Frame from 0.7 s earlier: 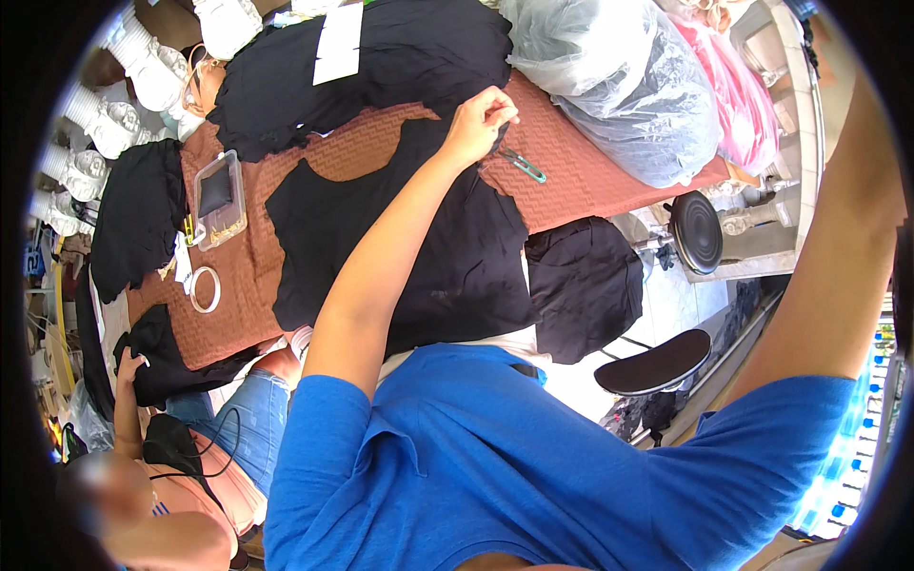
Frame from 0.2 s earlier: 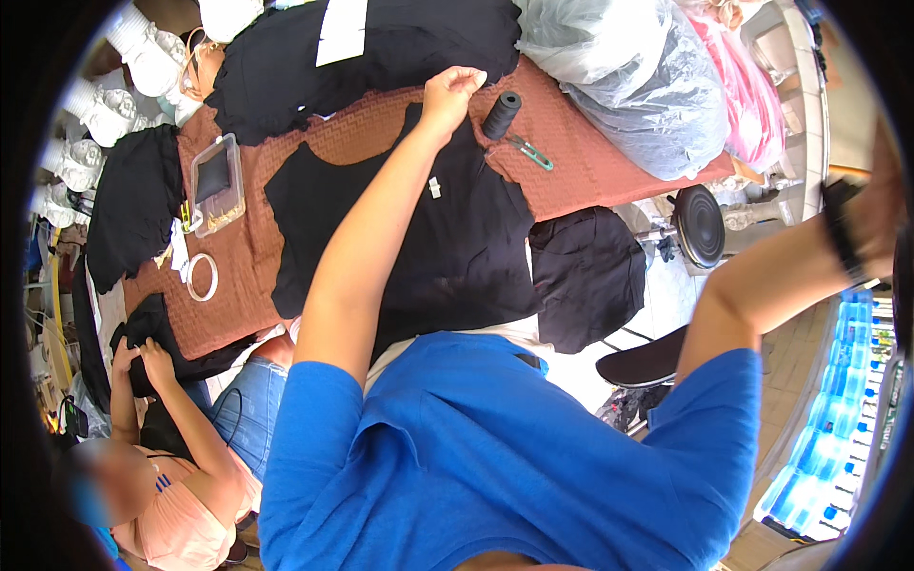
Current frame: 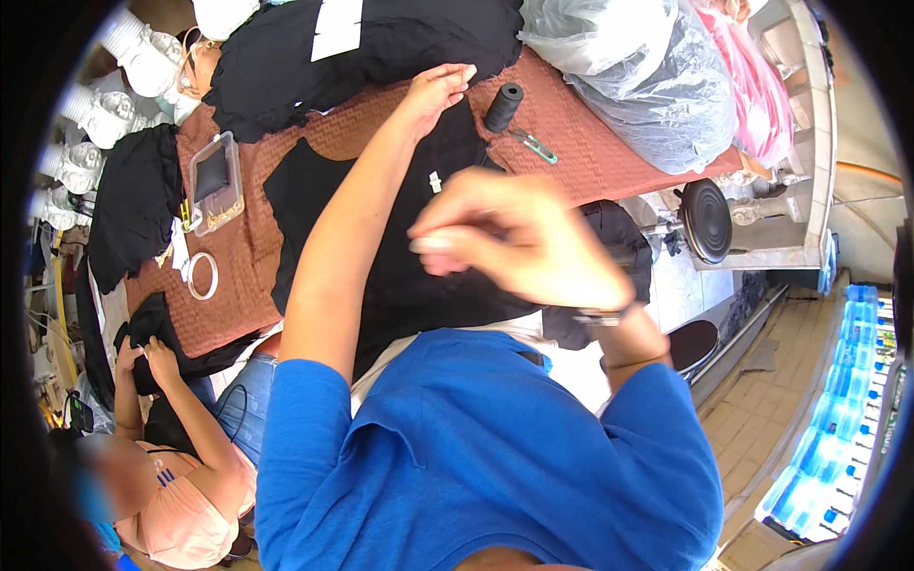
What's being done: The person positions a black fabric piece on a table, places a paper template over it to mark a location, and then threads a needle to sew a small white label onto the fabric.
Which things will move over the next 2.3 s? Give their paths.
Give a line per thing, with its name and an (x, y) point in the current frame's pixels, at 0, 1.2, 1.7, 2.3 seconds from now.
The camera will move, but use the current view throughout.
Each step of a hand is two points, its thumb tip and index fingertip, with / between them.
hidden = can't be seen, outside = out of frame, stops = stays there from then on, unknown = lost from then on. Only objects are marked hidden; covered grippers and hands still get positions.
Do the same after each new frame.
green thread snips: (536, 146) (498, 140) (477, 109) (480, 105)
left hand: (470, 71)/(472, 70) (447, 64)/(452, 67) (449, 67)/(453, 69) (451, 71)/(452, 71)
right hand: (438, 235)/(432, 232) (502, 112)/(480, 130) (492, 88)/(466, 113) (494, 82)/(470, 106)

